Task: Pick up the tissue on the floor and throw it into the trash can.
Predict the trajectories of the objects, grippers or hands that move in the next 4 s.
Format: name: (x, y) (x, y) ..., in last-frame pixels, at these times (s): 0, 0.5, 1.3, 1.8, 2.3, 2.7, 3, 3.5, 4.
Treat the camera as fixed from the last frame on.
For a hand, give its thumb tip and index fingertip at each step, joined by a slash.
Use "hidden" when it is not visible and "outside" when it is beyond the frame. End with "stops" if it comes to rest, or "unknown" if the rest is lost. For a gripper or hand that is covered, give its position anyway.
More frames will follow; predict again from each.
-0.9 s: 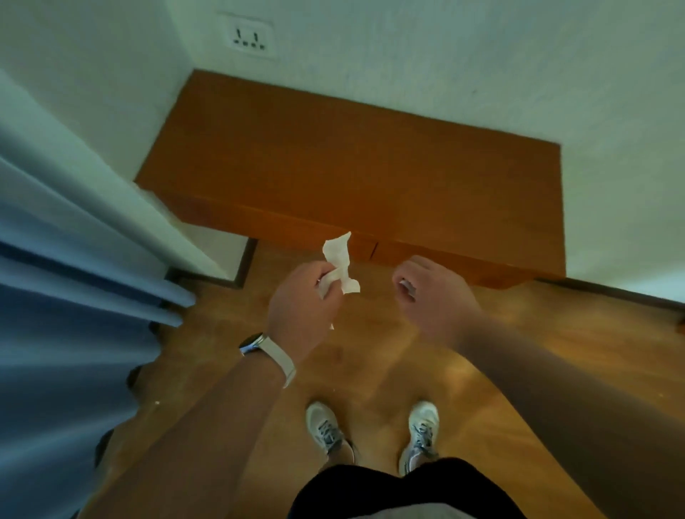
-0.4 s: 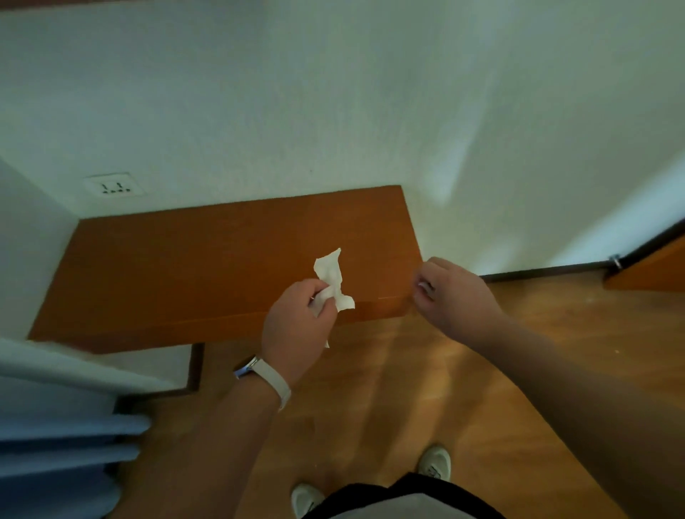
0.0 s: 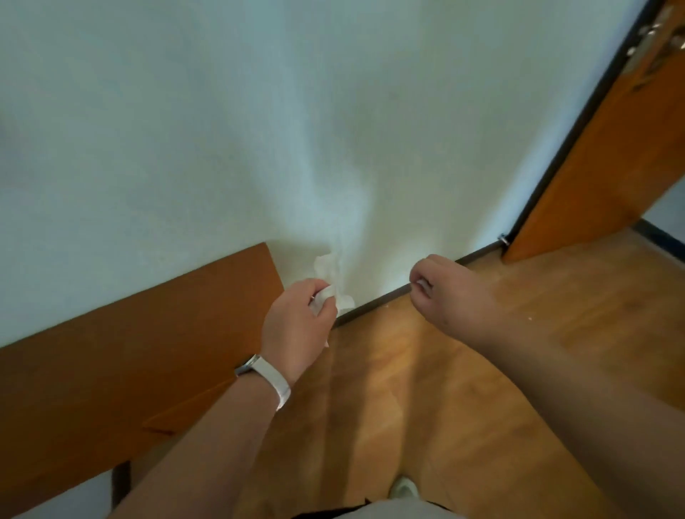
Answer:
white tissue: (330, 287) (486, 236) (582, 152) (675, 154) outside outside outside outside outside
small crumpled white tissue: (424, 285) (586, 274) (662, 200) outside outside outside outside outside outside
left hand: (330, 294)/(332, 288) (482, 244)/(483, 245) (570, 156)/(572, 158) (669, 156)/(670, 156) outside outside outside outside outside
right hand: (416, 283)/(413, 286) (574, 270)/(573, 272) (650, 196)/(650, 198) outside outside outside outside outside outside

